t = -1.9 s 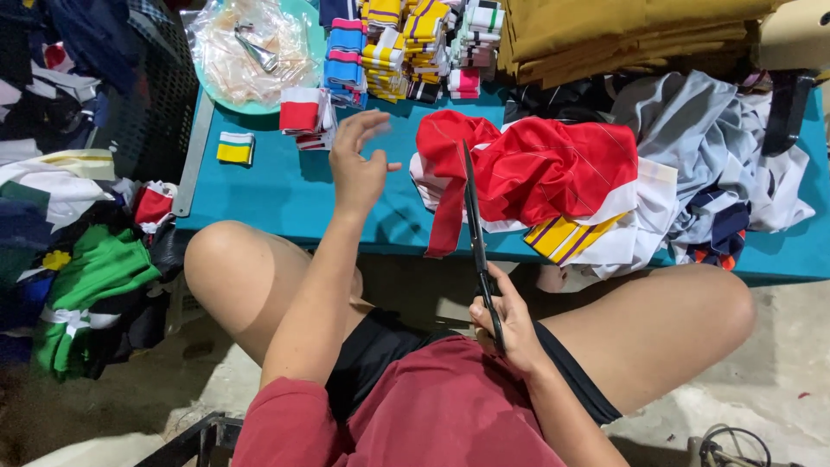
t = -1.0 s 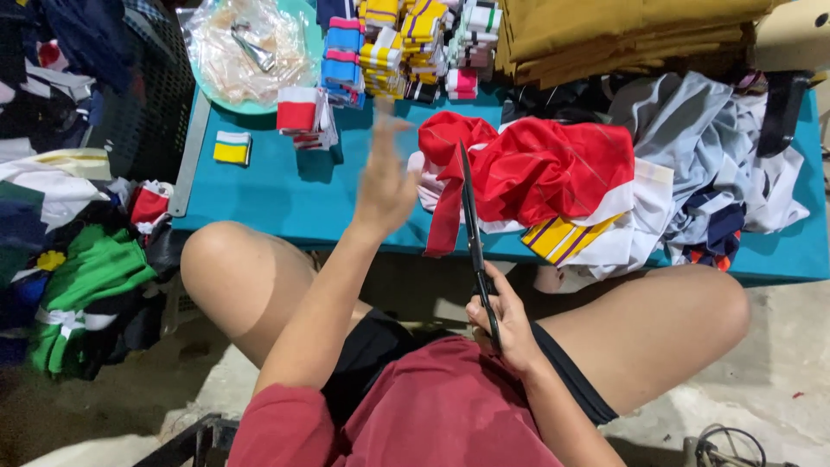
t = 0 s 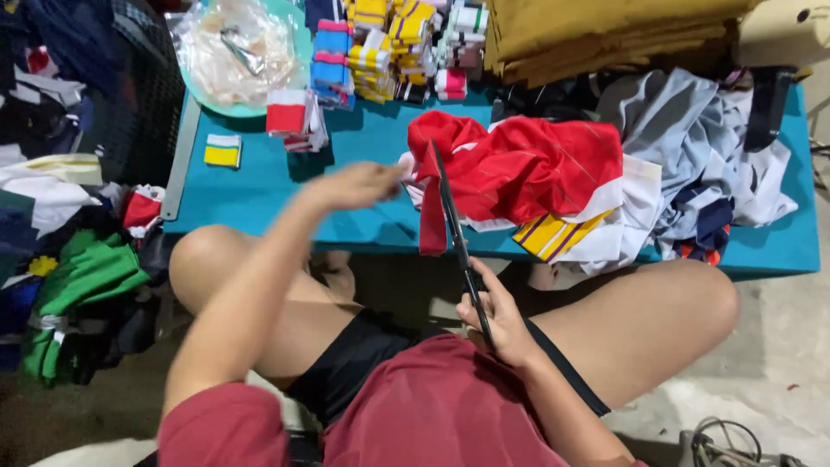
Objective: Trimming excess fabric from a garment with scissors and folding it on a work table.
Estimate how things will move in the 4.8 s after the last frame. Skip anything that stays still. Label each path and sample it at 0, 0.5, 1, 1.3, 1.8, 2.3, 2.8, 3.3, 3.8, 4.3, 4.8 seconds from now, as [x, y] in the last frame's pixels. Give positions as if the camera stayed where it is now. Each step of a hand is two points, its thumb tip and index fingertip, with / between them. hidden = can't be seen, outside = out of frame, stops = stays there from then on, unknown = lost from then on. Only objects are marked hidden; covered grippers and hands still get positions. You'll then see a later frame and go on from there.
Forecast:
large black tailor scissors: [459, 244] [502, 270] [548, 181] [506, 130] [586, 116] [498, 186] [490, 159] [501, 158] [499, 151] [528, 139] [496, 158]
red garment with white trim: [519, 169] [513, 170] [507, 173] [505, 170] [502, 178] [510, 172] stops
left hand: [399, 163]/[403, 179] [407, 141]/[420, 158] [433, 174]/[424, 163] [432, 176]/[438, 179] [430, 176]/[397, 141] [433, 190]/[420, 146] [431, 181]/[433, 123] [440, 200]/[459, 199] [448, 183]/[463, 164] [430, 167]/[442, 151] [419, 189]/[441, 194]
right hand: [458, 308]/[462, 260] [507, 335]/[519, 277] [528, 250]/[567, 198] [502, 190]/[527, 148] [553, 198]/[591, 144] [492, 262]/[507, 212] [476, 219]/[503, 174] [483, 220]/[509, 176] [477, 210]/[505, 168] [499, 208]/[535, 148] [474, 217]/[500, 172]

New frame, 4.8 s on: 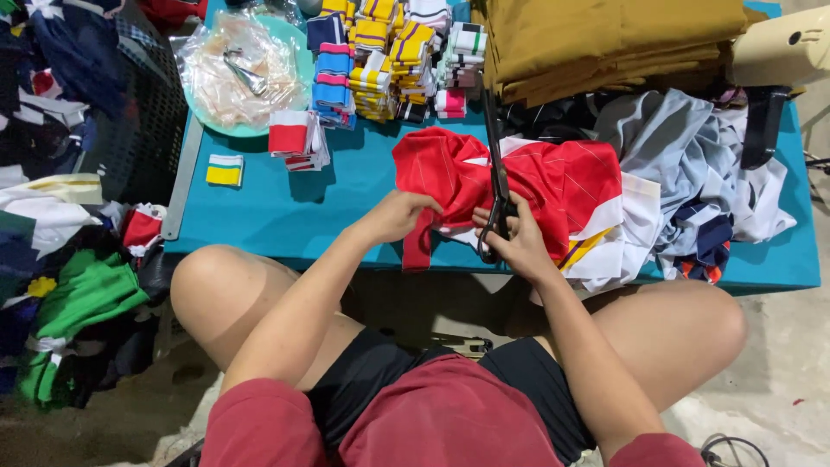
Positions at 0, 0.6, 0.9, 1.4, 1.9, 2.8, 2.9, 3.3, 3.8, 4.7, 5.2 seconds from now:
large black tailor scissors: [498, 175] [507, 237] [493, 271] [475, 283] [476, 287] [467, 267] [464, 263] [463, 266] [461, 262] [461, 261] [460, 268]
left hand: [421, 205]/[443, 210] [442, 209]/[460, 206] [431, 206]/[459, 207] [436, 176]/[442, 157] [440, 184]/[445, 156] [451, 209]/[451, 155] [452, 213]/[449, 154] [448, 200]/[448, 155] [451, 212]/[446, 150] [455, 224]/[452, 153] [449, 203]/[449, 151]
right hand: [476, 234]/[501, 189] [529, 287]/[498, 246] [512, 335]/[481, 283] [495, 357]/[468, 301] [498, 357]/[470, 305] [485, 335]/[459, 286] [480, 333]/[456, 282] [478, 334]/[455, 285] [476, 334]/[454, 281] [455, 330]/[454, 282] [449, 331]/[453, 283]

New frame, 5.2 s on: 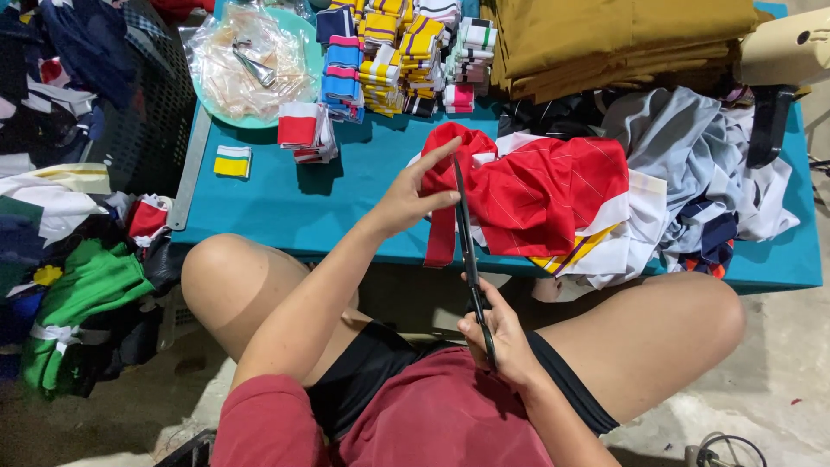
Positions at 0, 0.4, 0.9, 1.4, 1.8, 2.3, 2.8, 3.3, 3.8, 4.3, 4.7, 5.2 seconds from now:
left hand: [459, 194]/[460, 143] [459, 202]/[461, 148] [465, 221]/[454, 139] [464, 221]/[451, 137] [462, 220]/[450, 137] [457, 195]/[455, 138] [464, 218]/[456, 140] [457, 196]/[456, 143] [462, 213]/[454, 135] [463, 215]/[454, 137] [446, 177]/[454, 144] [443, 178]/[447, 137]

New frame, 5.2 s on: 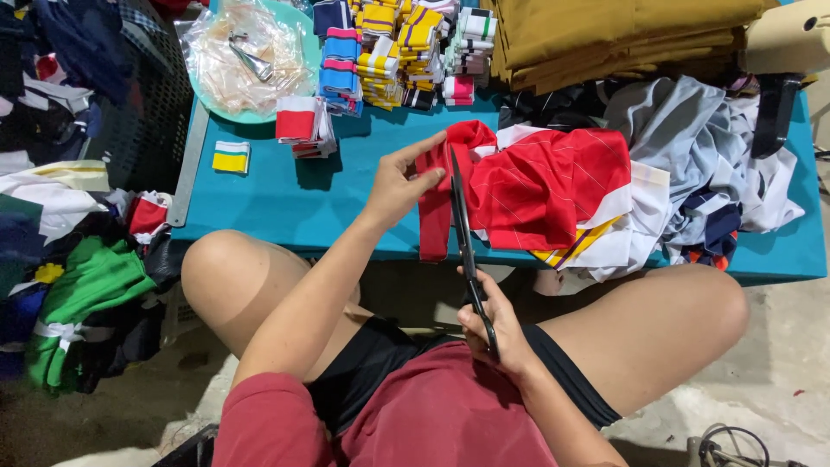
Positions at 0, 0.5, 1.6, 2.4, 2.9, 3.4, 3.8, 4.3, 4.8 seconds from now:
large black tailor scissors: [467, 250] [470, 245] [470, 240] [532, 233] [573, 167] [577, 160] stops
red garment with white trim: [525, 183] [527, 182] [529, 182] [518, 184] [509, 186] [512, 184] [512, 185] [504, 188] [515, 187]
left hand: [443, 171]/[447, 130] [457, 189]/[445, 124] [462, 196]/[438, 124] [407, 183]/[423, 157] [415, 200]/[427, 160] [421, 212]/[438, 168] [426, 212]/[446, 172] [436, 191]/[439, 175] [453, 191]/[456, 189]
right hand: [458, 313]/[457, 270] [463, 309]/[459, 267] [455, 302]/[458, 262] [538, 291]/[541, 223] [584, 231]/[589, 191] [543, 248]/[559, 192] [552, 230]/[560, 200] [571, 212]/[570, 185] [483, 196]/[494, 165]

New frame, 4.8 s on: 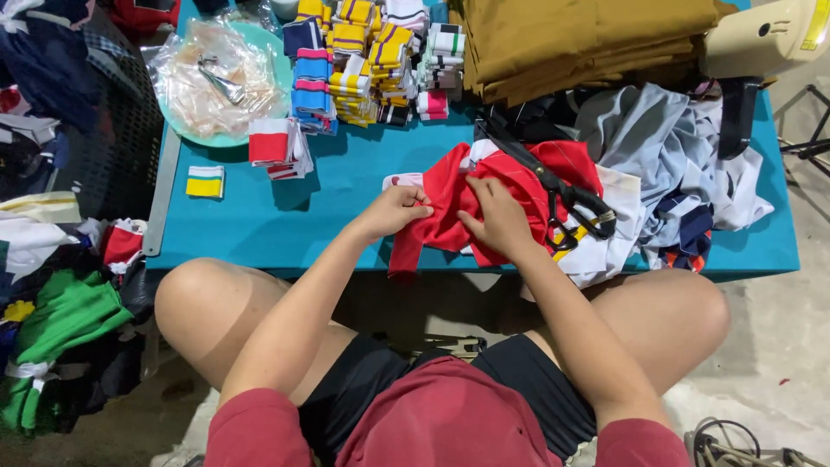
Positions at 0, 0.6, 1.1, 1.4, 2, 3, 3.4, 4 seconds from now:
left hand: [429, 208]/[432, 205] [426, 217]/[420, 202] [406, 222]/[398, 230] [417, 183]/[410, 169] [418, 206]/[417, 202] [408, 216]/[396, 215] [408, 205]/[377, 180] [411, 207]/[425, 202]
right hand: [460, 211]/[469, 180] [530, 189]/[506, 169] [465, 214]/[465, 183] [455, 236]/[444, 213] [459, 248]/[460, 237] [469, 228]/[462, 213] [471, 202]/[464, 192] [511, 319]/[511, 263]

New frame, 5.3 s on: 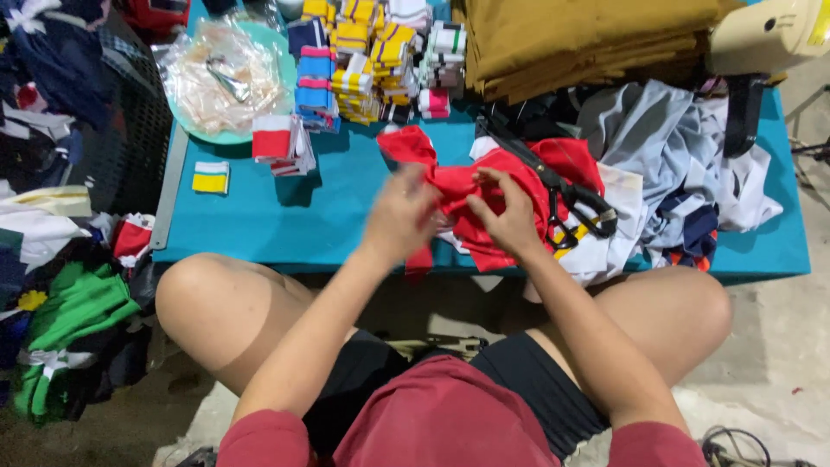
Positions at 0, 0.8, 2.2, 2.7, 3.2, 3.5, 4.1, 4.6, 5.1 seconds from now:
large black tailor scissors: [546, 173] [546, 173] [546, 173] [546, 173] [547, 171] [549, 173] [547, 172] [586, 163] [476, 198]
left hand: [438, 213]/[435, 193] [462, 271]/[481, 231] [415, 209]/[391, 200] [425, 213]/[408, 215] [394, 174]/[380, 153] [414, 197]/[419, 172] [417, 200]/[423, 173] [419, 200]/[418, 173] [426, 215]/[408, 205]
right hand: [466, 202]/[473, 172] [430, 246]/[453, 232] [462, 232]/[468, 223] [468, 201]/[481, 165] [535, 182]/[548, 159] [548, 191]/[556, 172] [546, 191]/[560, 173] [592, 193]/[607, 173] [483, 212]/[487, 202]

